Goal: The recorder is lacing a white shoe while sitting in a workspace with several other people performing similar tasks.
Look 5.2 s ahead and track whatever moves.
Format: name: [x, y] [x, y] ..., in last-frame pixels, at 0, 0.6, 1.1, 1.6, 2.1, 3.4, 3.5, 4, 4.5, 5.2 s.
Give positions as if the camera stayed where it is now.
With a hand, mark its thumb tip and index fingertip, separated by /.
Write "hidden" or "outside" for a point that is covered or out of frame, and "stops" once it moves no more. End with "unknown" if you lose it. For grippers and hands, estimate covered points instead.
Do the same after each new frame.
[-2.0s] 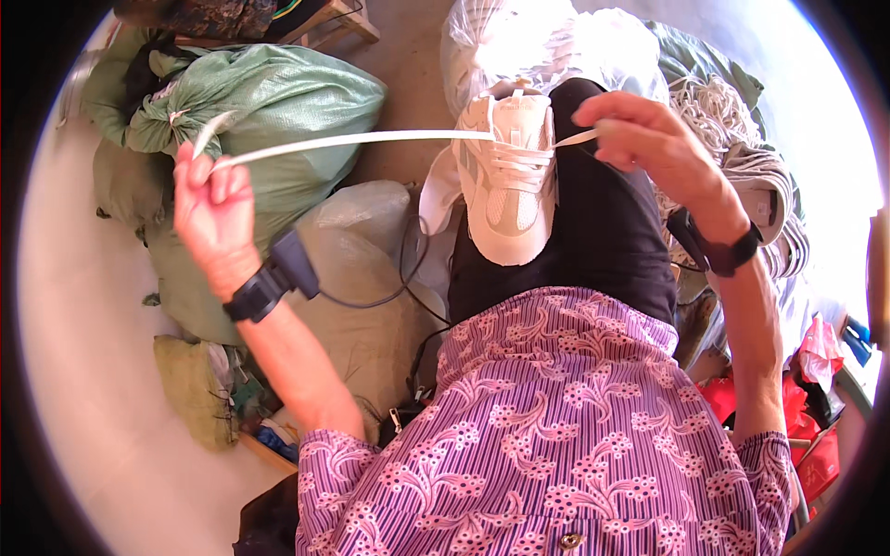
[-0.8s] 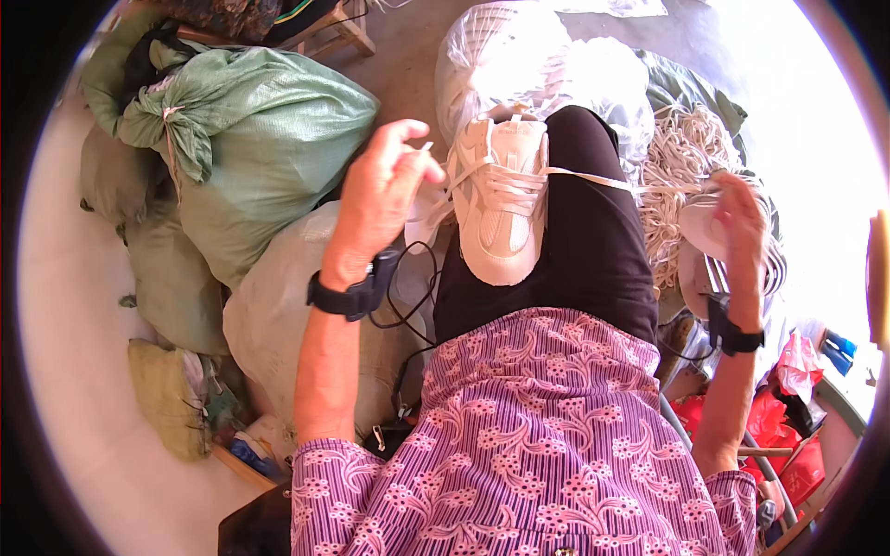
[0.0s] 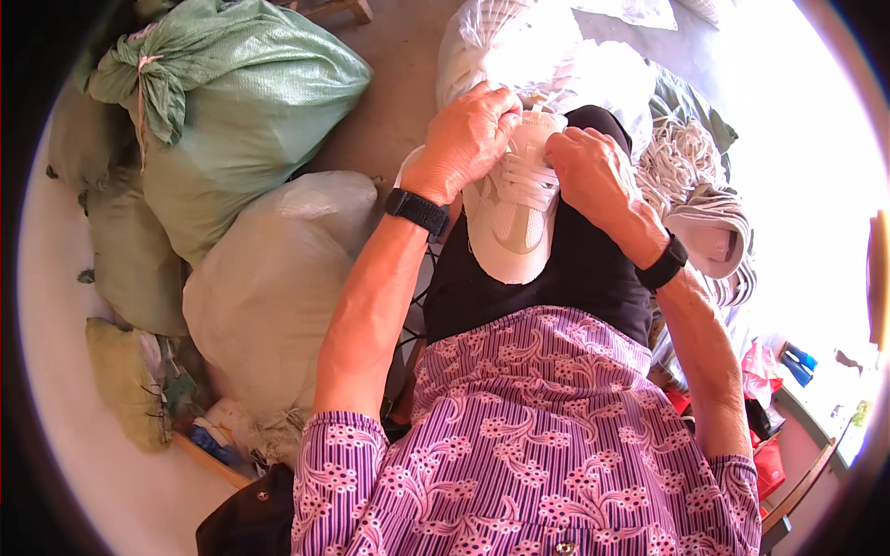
left hand: [516, 115]/[513, 112] [523, 148]/[519, 131] [515, 152]/[512, 144] [511, 153]/[510, 145] [495, 141]/[489, 137] [417, 101]/[428, 96] [494, 131]/[500, 115] [528, 136]/[520, 123] [502, 154]/[495, 151] [506, 144]/[498, 142]
right hand: [560, 157]/[559, 159] [556, 162]/[557, 162] [545, 163]/[541, 164] [539, 162]/[538, 158] [560, 159]/[554, 150] [556, 149]/[541, 135] [551, 150]/[535, 135] [538, 152]/[530, 149] [542, 154]/[543, 154] [541, 145]/[544, 146]

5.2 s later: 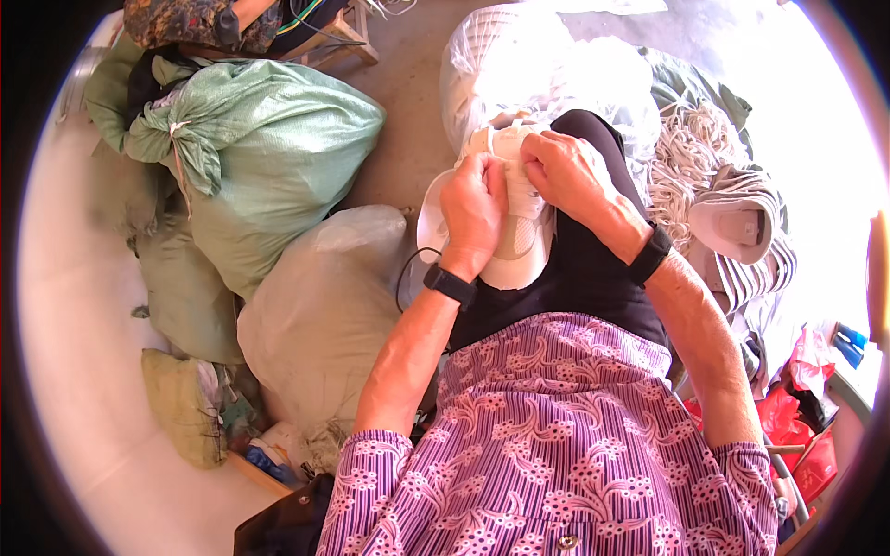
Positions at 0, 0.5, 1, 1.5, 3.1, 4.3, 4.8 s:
white sneaker upper: [513, 206] [515, 206] [492, 202] [495, 218] [503, 218] stops
white shoelace: [516, 181] [518, 181] [496, 185] [497, 197] [510, 181] stops
left hand: [498, 164]/[493, 163] [494, 168]/[492, 170] [489, 185]/[486, 186] [497, 188]/[492, 184] [479, 169]/[482, 159] [220, 205]/[247, 236] [154, 295]/[166, 272]
right hand: [532, 159]/[536, 160] [531, 167]/[537, 167] [510, 185]/[507, 178] [515, 192]/[513, 184] [573, 176]/[574, 172] [776, 268]/[770, 265] [619, 203]/[616, 186]

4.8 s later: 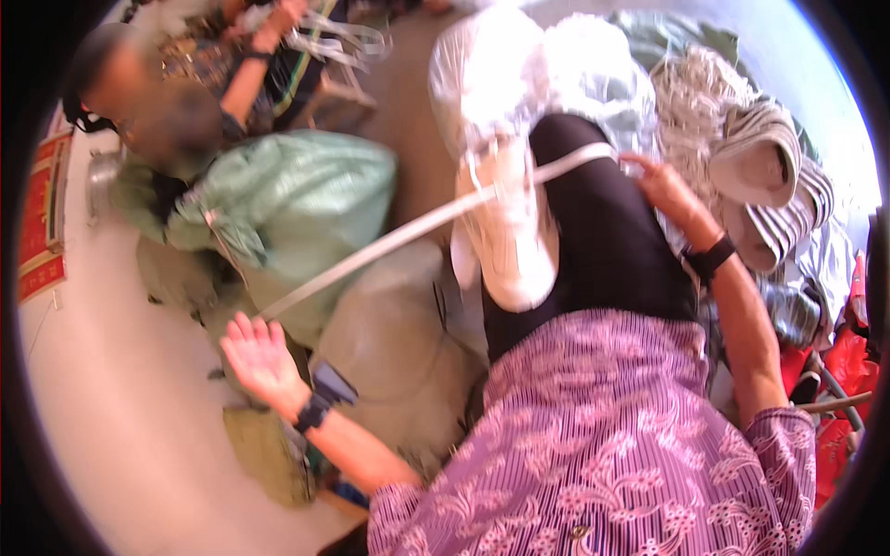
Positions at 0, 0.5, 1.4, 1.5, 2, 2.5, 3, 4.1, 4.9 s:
left hand: [225, 346]/[233, 327] [293, 313]/[296, 316] [365, 273]/[379, 274] [365, 267]/[380, 268] [412, 215]/[421, 208] [468, 190]/[469, 194] [473, 191]/[474, 200] [473, 189]/[482, 200] [364, 204]/[378, 194]
right hand: [629, 177]/[622, 161] [653, 157]/[649, 157] [616, 135]/[617, 137] [600, 141]/[601, 141] [554, 168]/[559, 169] [554, 178]/[557, 179] [555, 176]/[551, 178] [506, 167]/[506, 166] [532, 148]/[526, 144]

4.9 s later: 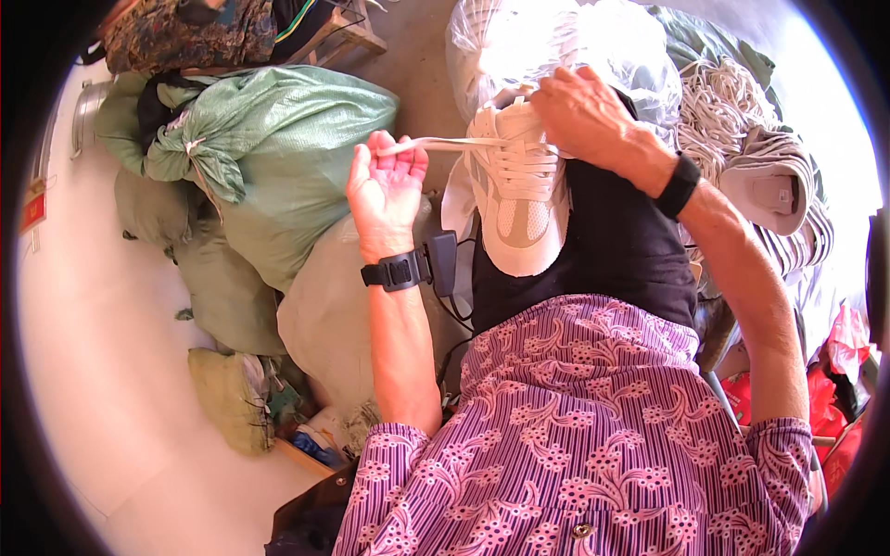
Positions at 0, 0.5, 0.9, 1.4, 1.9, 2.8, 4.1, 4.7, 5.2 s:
white shoelace: [520, 153] [525, 149] [526, 151] [558, 149] [545, 162] [562, 146] [544, 147] [549, 139] [527, 141]
left hand: [360, 143]/[378, 134] [440, 143]/[440, 135] [430, 130]/[442, 113] [538, 135]/[541, 148] [554, 137]/[555, 147] [553, 149]/[549, 143] [563, 86]/[554, 97] [568, 109]/[561, 113] [358, 128]/[377, 126]
right hand: [556, 113]/[550, 108] [667, 98]/[669, 94] [697, 102]/[696, 97] [682, 98]/[684, 90] [570, 145]/[568, 143] [564, 50]/[564, 68] [583, 103]/[580, 100] [789, 109]/[772, 81] [775, 161]/[772, 137]

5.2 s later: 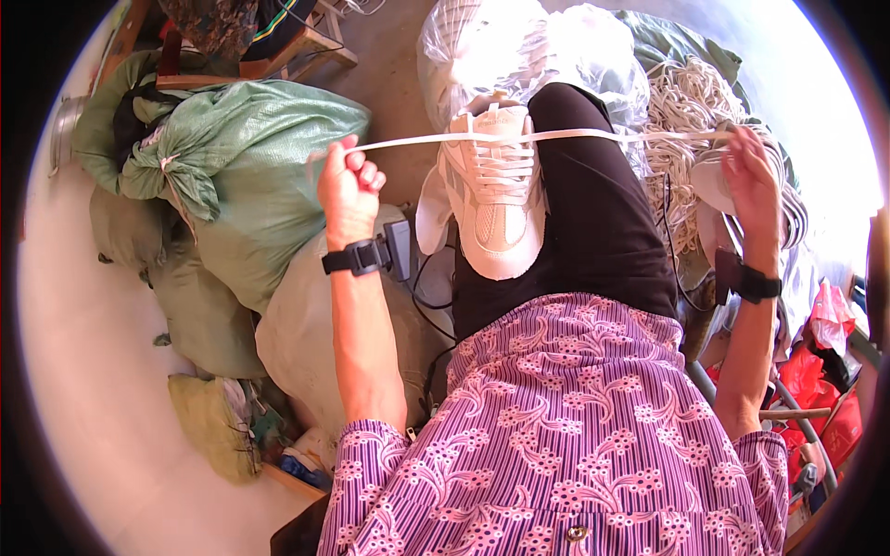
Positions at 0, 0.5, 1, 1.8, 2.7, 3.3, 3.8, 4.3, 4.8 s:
white shoelace: [501, 147] [494, 155] [493, 157] [496, 161] [502, 162] [499, 172] [494, 152] stops
left hand: [333, 140]/[352, 138] [275, 200]/[295, 187] [306, 170]/[324, 160] [453, 154]/[449, 162] [469, 132]/[459, 145] [457, 153]/[465, 166] [403, 127]/[419, 122] [423, 143]/[418, 142] [409, 128]/[400, 99]
right hand: [744, 150]/[740, 128] [541, 137]/[550, 141] [537, 147]/[538, 145] [534, 143]/[542, 145] [538, 141]/[544, 143] [475, 139]/[467, 141] [602, 86]/[600, 86] [597, 101]/[594, 100] [596, 102]/[593, 101]

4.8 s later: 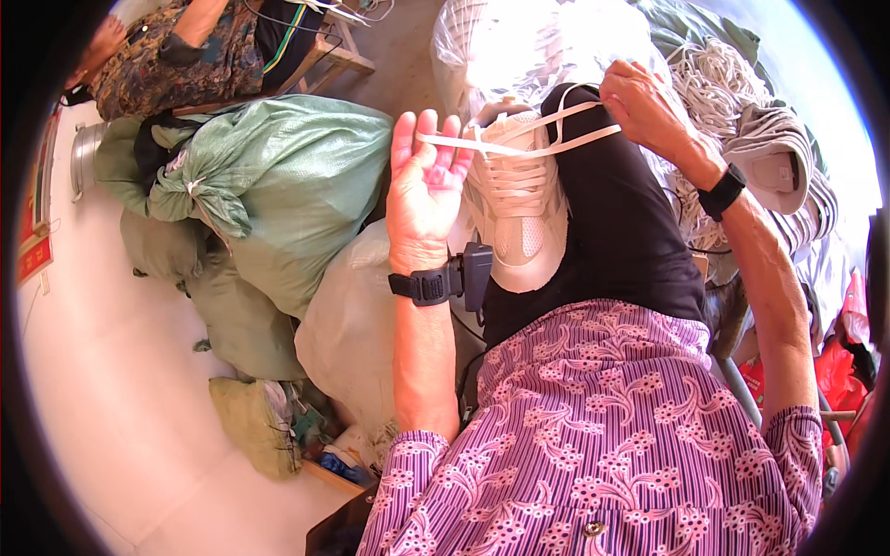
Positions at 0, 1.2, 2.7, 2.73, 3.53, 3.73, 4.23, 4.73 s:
white shoelace: [517, 154] [534, 182] [515, 153] [514, 153] [511, 163] [508, 172] [514, 183] [527, 160]
left hand: [426, 142]/[413, 114] [527, 141]/[534, 148] [332, 79]/[331, 87] [332, 79]/[331, 87] [464, 156]/[463, 165] [459, 170]/[459, 178] [499, 116]/[493, 128] [534, 107]/[516, 121]
right hand: [613, 98]/[610, 97] [545, 158]/[542, 153] [563, 108]/[554, 103] [560, 106]/[551, 101] [527, 124]/[521, 122] [510, 136]/[503, 134] [506, 149]/[497, 139] [601, 133]/[606, 131]

